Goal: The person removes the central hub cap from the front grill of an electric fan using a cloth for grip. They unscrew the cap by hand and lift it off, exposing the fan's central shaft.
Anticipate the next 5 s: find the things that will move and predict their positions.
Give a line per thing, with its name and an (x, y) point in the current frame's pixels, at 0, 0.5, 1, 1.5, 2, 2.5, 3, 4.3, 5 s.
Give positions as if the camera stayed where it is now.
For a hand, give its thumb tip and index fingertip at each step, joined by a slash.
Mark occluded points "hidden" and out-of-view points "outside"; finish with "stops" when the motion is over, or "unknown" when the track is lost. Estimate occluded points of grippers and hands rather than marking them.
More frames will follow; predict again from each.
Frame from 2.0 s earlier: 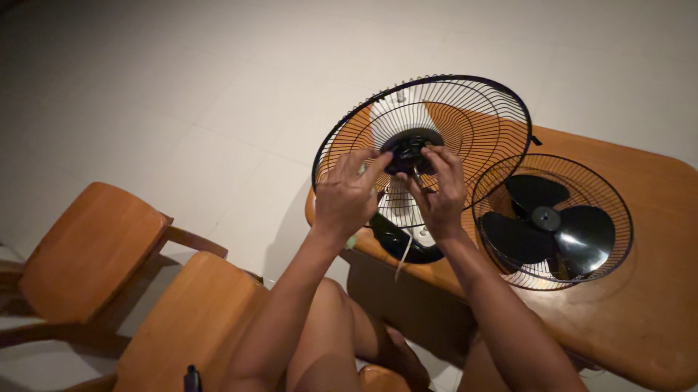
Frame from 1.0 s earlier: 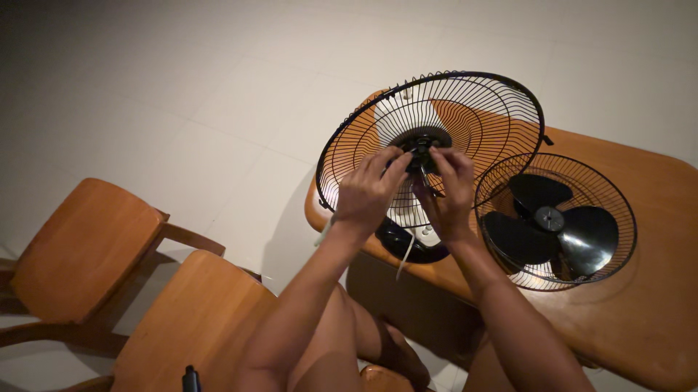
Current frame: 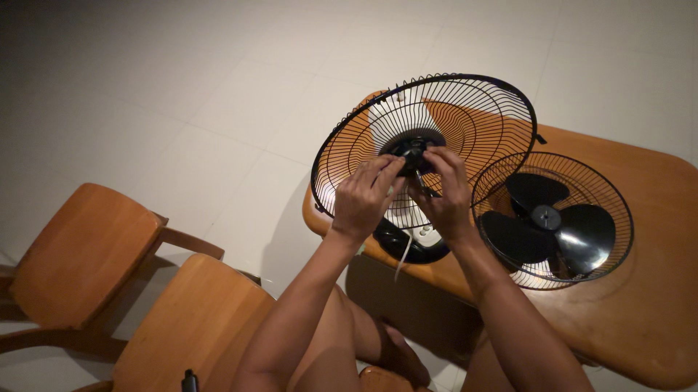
left hand: (402, 176)/(398, 158) (400, 173)/(411, 148) (402, 169)/(408, 145) (402, 167)/(407, 146) (408, 166)/(403, 149) (402, 166)/(399, 149) (415, 190)/(412, 164) (400, 175)/(412, 146) (402, 175)/(416, 142)

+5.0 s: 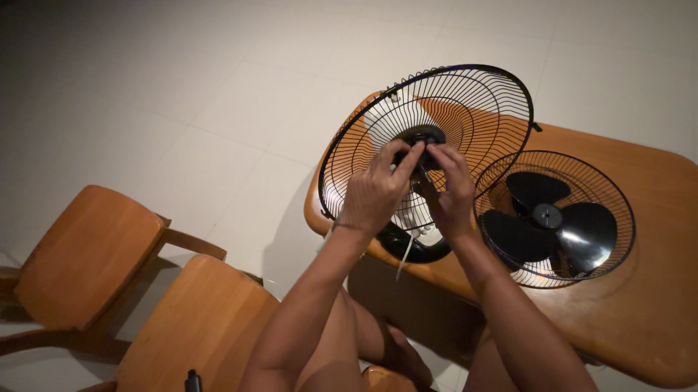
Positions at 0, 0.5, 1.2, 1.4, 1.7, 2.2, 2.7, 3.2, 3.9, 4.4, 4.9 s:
black plastic hub cap: (422, 151) (419, 152) (411, 159) stops
pale green cloth: (333, 231) (331, 230) (346, 232) (384, 195) (385, 192) stops
left hand: (403, 172)/(417, 140) (399, 171)/(411, 142) (422, 197)/(421, 173) (415, 193)/(420, 175) (415, 189)/(422, 172) (420, 189)/(420, 172) (420, 188)/(420, 173) (420, 191)/(421, 174) (419, 188)/(419, 173) stops
right hand: (415, 171)/(430, 148) (410, 176)/(429, 146) (418, 172)/(426, 150) (413, 172)/(426, 152) (421, 174)/(429, 151) (415, 172)/(426, 149) (417, 175)/(421, 148) (414, 172)/(431, 154) (419, 174)/(415, 153) (424, 172)/(431, 157) (419, 176)/(432, 156)

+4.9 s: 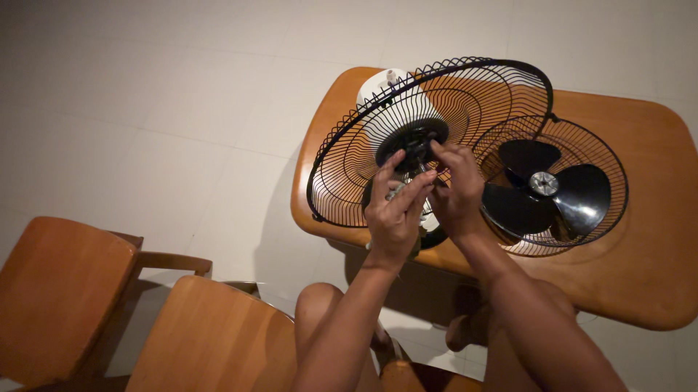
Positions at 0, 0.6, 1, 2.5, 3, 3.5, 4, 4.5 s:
right hand: (422, 169)/(436, 147) (422, 169)/(436, 147) (419, 171)/(421, 142) (417, 168)/(425, 143) (419, 167)/(422, 142) (414, 167)/(423, 136) (420, 169)/(425, 149) (421, 159)/(428, 140)

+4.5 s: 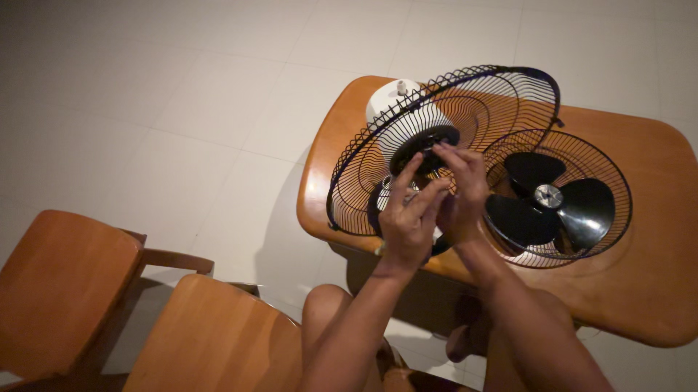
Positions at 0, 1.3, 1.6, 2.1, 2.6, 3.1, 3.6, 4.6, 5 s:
pale green cloth: (409, 198) (406, 199) (406, 201) (403, 201) (406, 203) (399, 254) (388, 254) stops
left hand: (442, 192)/(444, 179) (433, 194)/(440, 176) (433, 194)/(439, 176) (430, 195)/(436, 179) (441, 196)/(441, 179) (421, 173)/(427, 154) (423, 173)/(431, 145) (417, 175)/(426, 149) (420, 172)/(418, 149)
right hand: (431, 164)/(440, 146) (428, 176)/(439, 159) (422, 174)/(428, 159) (427, 175)/(428, 157) (435, 174)/(445, 151) (425, 174)/(448, 153) (429, 173)/(447, 148) (425, 177)/(446, 150) (421, 176)/(441, 150)

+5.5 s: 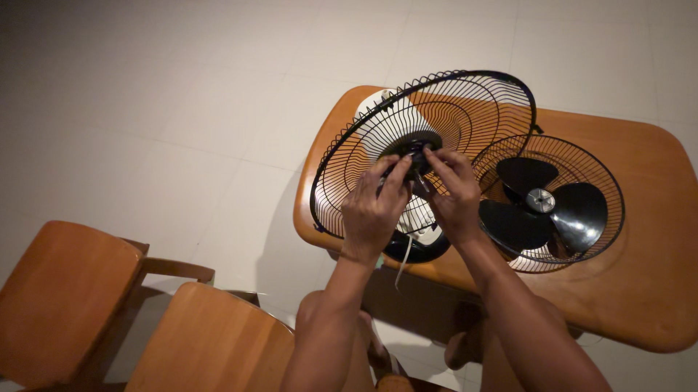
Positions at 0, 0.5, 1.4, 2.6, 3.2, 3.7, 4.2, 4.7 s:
black plastic hub cap: (416, 159) (416, 160) (409, 162) (407, 161) (405, 163) (400, 172) (385, 158) (387, 162)
black wire fan grille with thick rim: (423, 149) (422, 151) (418, 152) (417, 153) (412, 158) (407, 166) (382, 160) (389, 162)
white fan body with black base: (401, 172) (401, 172) (401, 172) (401, 172) (401, 172) (402, 192) (402, 176) (402, 161)
pale green cloth: (378, 260) (376, 260) (339, 253) (340, 248) (340, 252) (337, 262) (376, 182) (385, 205)
left hand: (406, 181)/(404, 156) (405, 177)/(402, 152) (397, 176)/(406, 150) (394, 172)/(394, 155) (397, 179)/(400, 158) (401, 189)/(402, 167) (393, 171)/(375, 145) (405, 171)/(371, 152)
right hand: (416, 179)/(426, 150) (408, 179)/(427, 150) (401, 184)/(415, 157) (409, 183)/(415, 175) (401, 185)/(410, 176) (476, 171)/(520, 137) (448, 222)/(462, 194) (441, 163)/(435, 130)

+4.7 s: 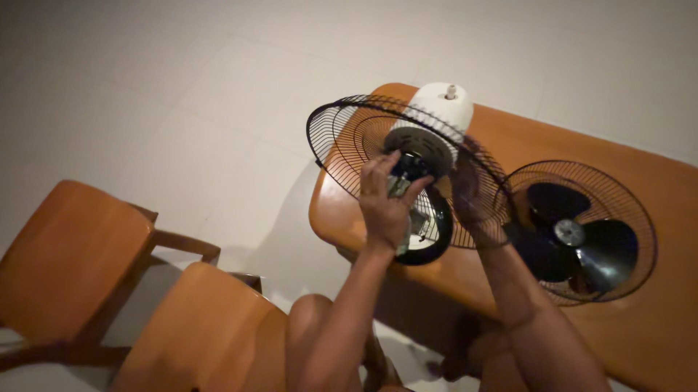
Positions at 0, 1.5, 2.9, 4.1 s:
black plastic hub cap: (409, 169) (385, 172) (418, 151) (419, 148)
black wire fan grille with thick rim: (412, 169) (430, 144) stops
pale green cloth: (400, 212) (393, 209) (402, 182) (405, 177)
left hand: (427, 180)/(395, 156) (402, 180)/(373, 158) (429, 163)/(401, 139) (427, 163)/(404, 137)
right hand: (467, 177)/(465, 141) (506, 185)/(516, 168) (499, 185)/(513, 167) (500, 184)/(511, 167)

